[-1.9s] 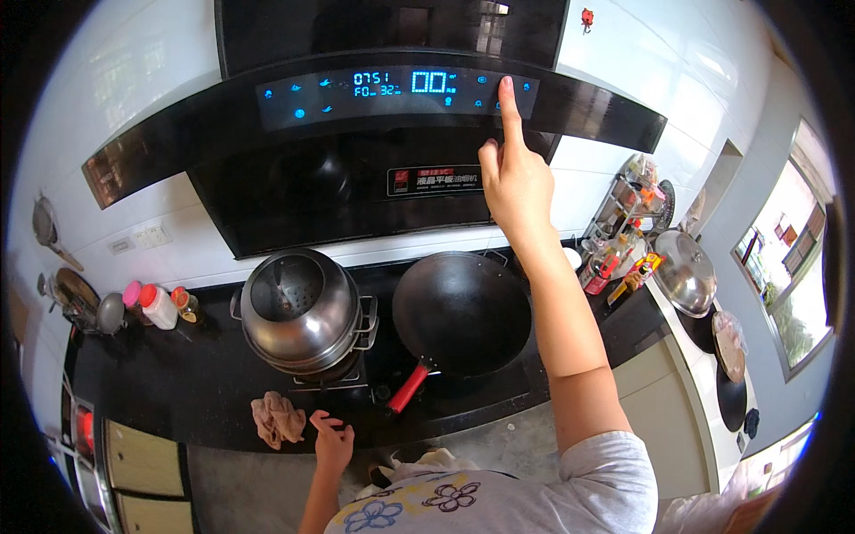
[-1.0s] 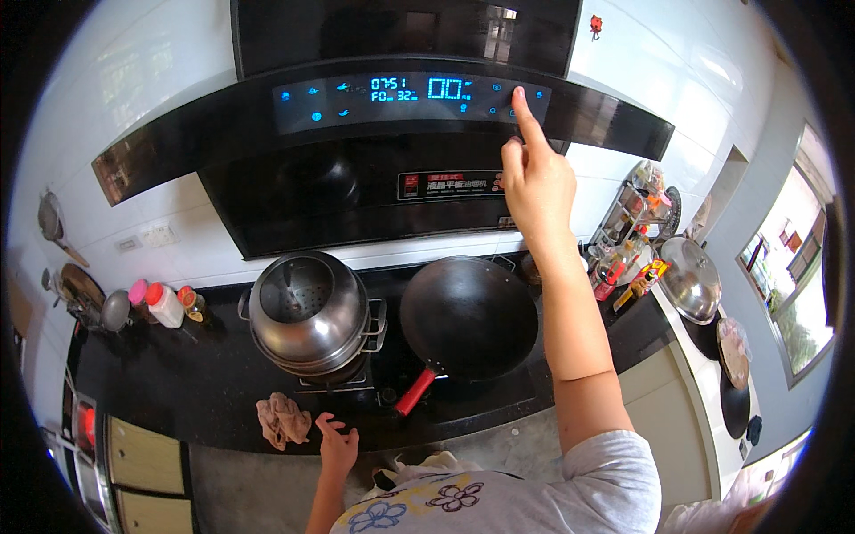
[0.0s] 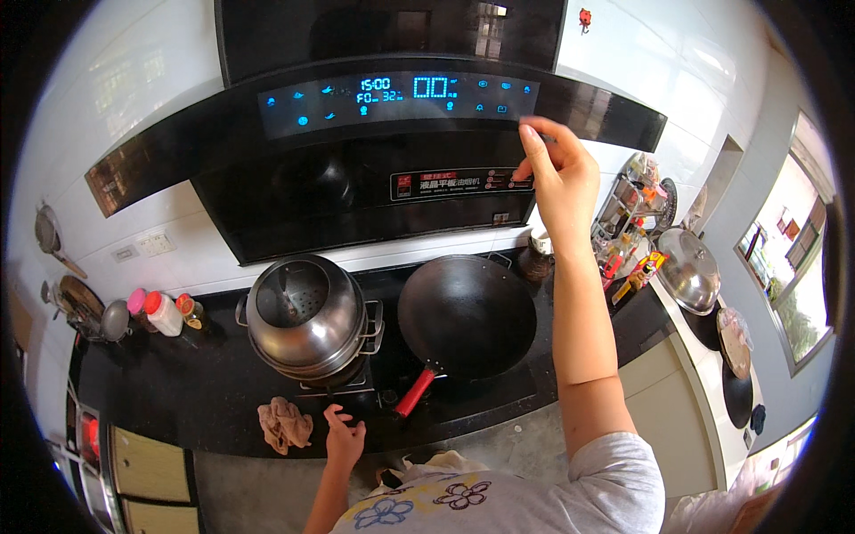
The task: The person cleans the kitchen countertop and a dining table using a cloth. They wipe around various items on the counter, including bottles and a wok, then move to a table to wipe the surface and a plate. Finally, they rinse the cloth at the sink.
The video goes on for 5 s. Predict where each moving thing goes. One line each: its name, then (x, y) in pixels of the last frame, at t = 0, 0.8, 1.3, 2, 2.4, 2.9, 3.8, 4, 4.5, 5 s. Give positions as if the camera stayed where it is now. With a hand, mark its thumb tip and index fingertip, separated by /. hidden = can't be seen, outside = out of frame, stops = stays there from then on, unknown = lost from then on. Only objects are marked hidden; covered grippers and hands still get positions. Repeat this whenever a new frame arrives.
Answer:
beige cleaning cloth: (285, 425) (286, 413) (298, 430) (506, 378) (531, 360) (612, 328) (626, 293) (614, 311) (634, 303) (636, 301)
left hand: (361, 424)/(339, 407) (299, 434)/(287, 411) (296, 451)/(290, 436) (487, 426)/(490, 397) (534, 389)/(531, 366) (602, 346)/(610, 334) (623, 295)/(621, 279) (622, 295)/(620, 281) (631, 305)/(624, 289) (634, 308)/(625, 288)
right hand: (524, 130)/(522, 125) (298, 449)/(289, 424) (319, 455)/(310, 449) (520, 398)/(519, 373) (543, 373)/(542, 361) (618, 337)/(624, 329) (629, 291)/(625, 281) (617, 301)/(613, 296) (635, 294)/(629, 291) (638, 292)/(631, 289)

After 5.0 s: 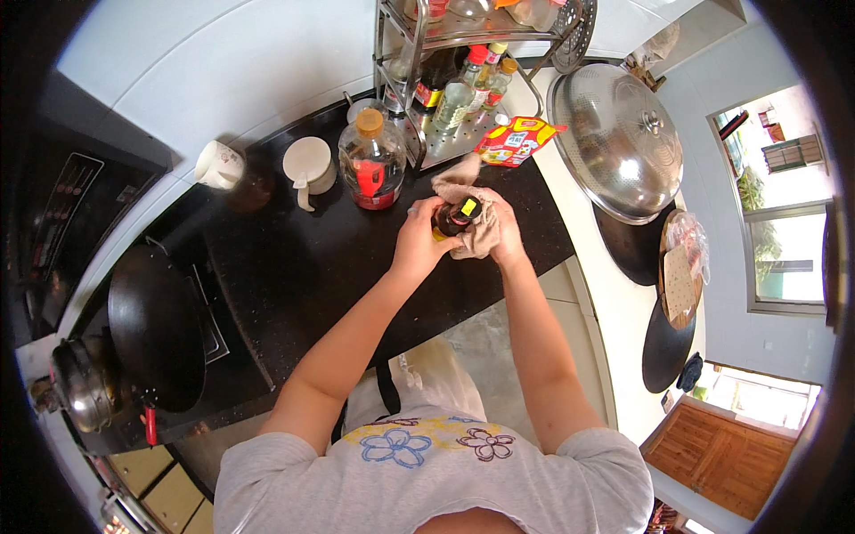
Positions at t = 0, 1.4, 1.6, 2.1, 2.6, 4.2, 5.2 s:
beige cleaning cloth: (474, 220) (460, 271) (466, 259) (466, 259) (466, 259) (422, 193) (476, 231)
small dark sauce bottle with black cap: (454, 218) (463, 237) (463, 236) (466, 114) (433, 91) stops
large soy sauce jug with red handle: (371, 160) (371, 160) (371, 160) (371, 160) (371, 160) (405, 238) (431, 221)
left hand: (459, 242)/(442, 200) (460, 256)/(457, 210) (462, 251)/(456, 211) (458, 138)/(448, 99) (463, 145)/(456, 111) (414, 276)/(377, 211) (449, 252)/(399, 198)
right hand: (484, 200)/(470, 191) (471, 253)/(479, 223) (451, 259)/(461, 215) (453, 142)/(463, 110) (414, 117)/(436, 94) (448, 200)/(433, 189) (485, 251)/(492, 227)

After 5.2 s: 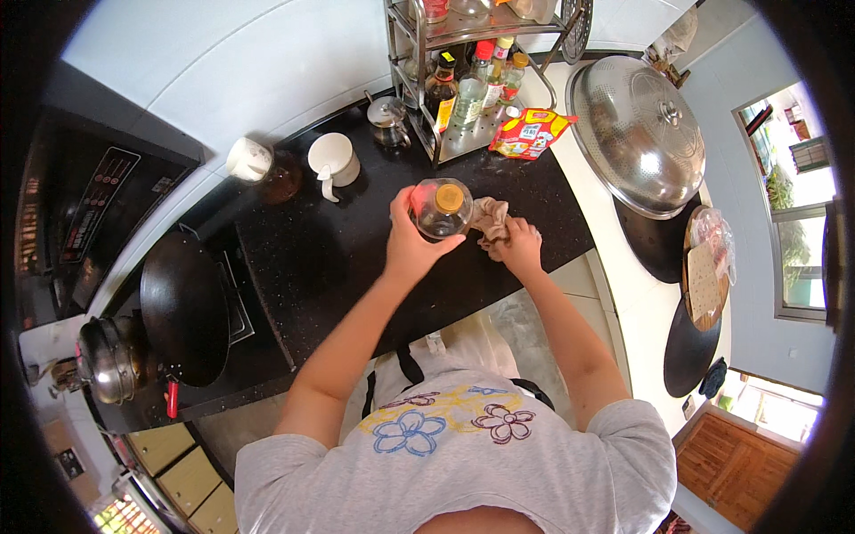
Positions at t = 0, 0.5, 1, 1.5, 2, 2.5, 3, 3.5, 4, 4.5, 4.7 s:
beige cleaning cloth: (490, 222) (501, 234) (501, 234) (501, 234) (501, 234) (501, 234) (498, 230) (490, 229) (463, 225) (497, 253) (499, 234)
large soy sauce jug with red handle: (441, 210) (462, 228) (452, 168) (398, 151) (369, 193) (298, 226) stops
small steel oil pot: (387, 120) (387, 120) (387, 120) (387, 120) (387, 120) (387, 120) (389, 121) (399, 190) (434, 208) (472, 199) (474, 197)
left hand: (459, 239)/(411, 189) (458, 257)/(437, 226) (452, 198)/(425, 174) (405, 169)/(376, 148) (381, 214)/(348, 194) (323, 251)/(271, 238) (416, 135)/(417, 143) (398, 222)/(395, 227) (426, 241)/(422, 248) (457, 225)/(446, 209) (469, 221)/(456, 180)
right hand: (499, 242)/(506, 218) (455, 259)/(478, 203) (451, 199)/(464, 143) (403, 177)/(415, 124) (382, 219)/(388, 165) (393, 244)/(389, 201) (494, 264)/(505, 235) (496, 249)/(504, 230) (471, 223)/(463, 220) (524, 246)/(518, 234) (498, 212)/(503, 187)

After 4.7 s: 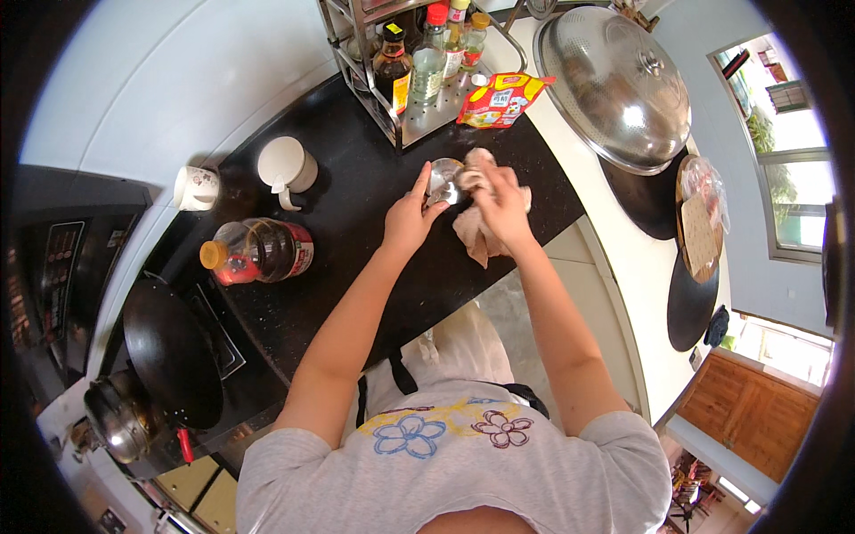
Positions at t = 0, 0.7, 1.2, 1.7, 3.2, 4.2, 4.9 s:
beige cleaning cloth: (481, 220) (483, 210) (480, 204) (502, 208) (517, 224) (491, 217) (500, 222)
small steel oil pot: (446, 182) (459, 183) (462, 180) (474, 177) (464, 188) (470, 186) (476, 192)
left hand: (445, 206)/(423, 164) (448, 213)/(460, 174) (456, 200)/(457, 154) (462, 193)/(483, 148) (453, 214)/(453, 160) (467, 212)/(458, 165) (471, 207)/(480, 161)
right hand: (476, 193)/(476, 164) (491, 218)/(473, 191) (477, 211)/(476, 184) (502, 206)/(494, 172) (513, 210)/(520, 182) (480, 210)/(480, 184) (490, 195)/(485, 173)

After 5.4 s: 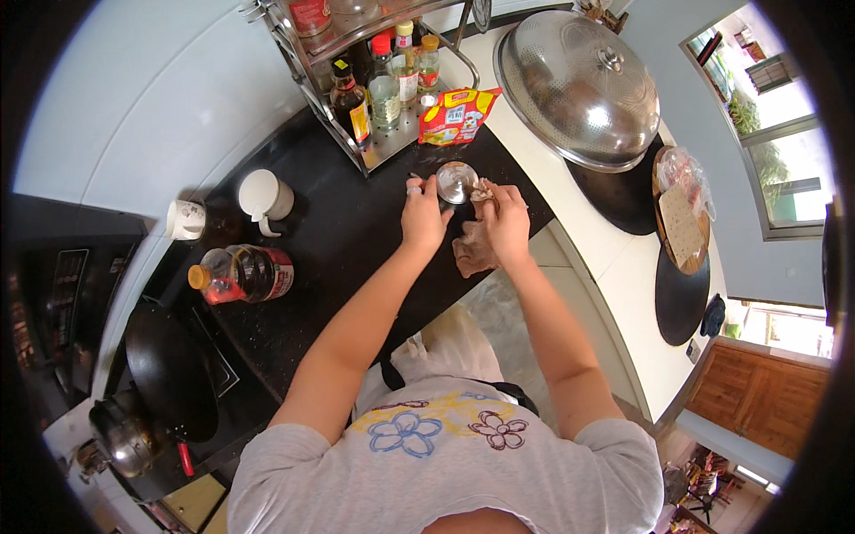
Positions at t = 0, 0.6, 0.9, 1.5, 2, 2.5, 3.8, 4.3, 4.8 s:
beige cleaning cloth: (474, 238) (444, 260) (388, 243) (332, 168) (346, 185) (325, 181) (300, 195) (284, 204) (348, 216)
white lidded seasoning cup: (265, 196) (265, 196) (265, 196) (265, 196) (265, 196) (265, 196) (256, 194) (304, 219) (342, 233)
left hand: (447, 215)/(434, 177) (445, 273)/(432, 246) (378, 231)/(362, 212) (343, 178)/(325, 156) (352, 201)/(338, 187) (357, 207)/(327, 189) (280, 202)/(262, 217) (317, 219)/(300, 216) (349, 255)/(321, 235)
right hand: (485, 205)/(483, 187) (451, 231)/(452, 225) (417, 236)/(423, 226) (349, 222)/(351, 182) (372, 241)/(363, 212) (337, 196)/(325, 180) (310, 192)/(302, 176) (292, 217)/(285, 205) (348, 213)/(340, 192)

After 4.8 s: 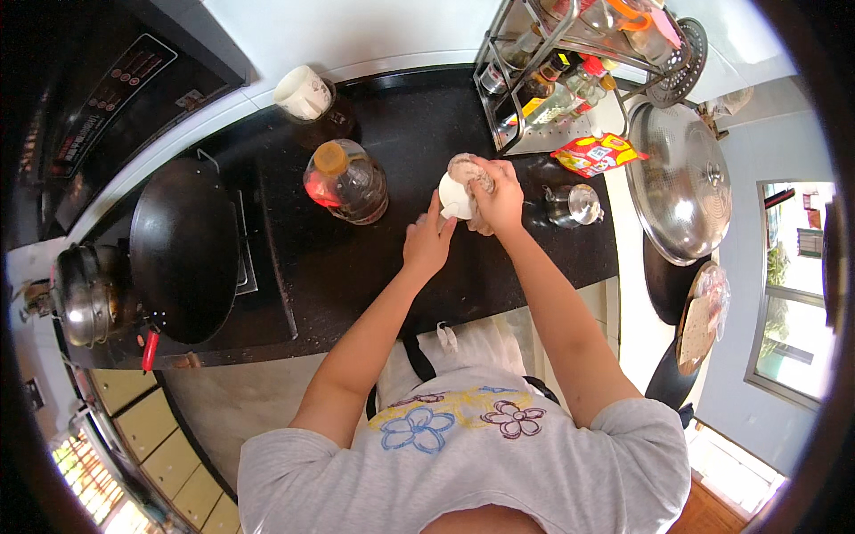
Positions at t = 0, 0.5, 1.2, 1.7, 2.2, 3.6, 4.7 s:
beige cleaning cloth: (472, 184) (460, 191) (473, 210) (482, 214) (495, 203) (409, 135) (469, 189)
white lidded seasoning cup: (456, 196) (445, 197) (451, 204) (455, 222) (459, 242) stops
left hand: (450, 219)/(432, 187) (461, 211)/(443, 176) (458, 229)/(435, 182) (469, 249)/(467, 210) (445, 249)/(433, 216) (408, 151)/(400, 136) (459, 202)/(465, 183)
right hand: (472, 181)/(476, 159) (455, 185)/(466, 169) (471, 199)/(488, 192) (466, 218)/(465, 192) (488, 179)/(502, 169) (417, 144)/(412, 125) (474, 223)/(474, 196)

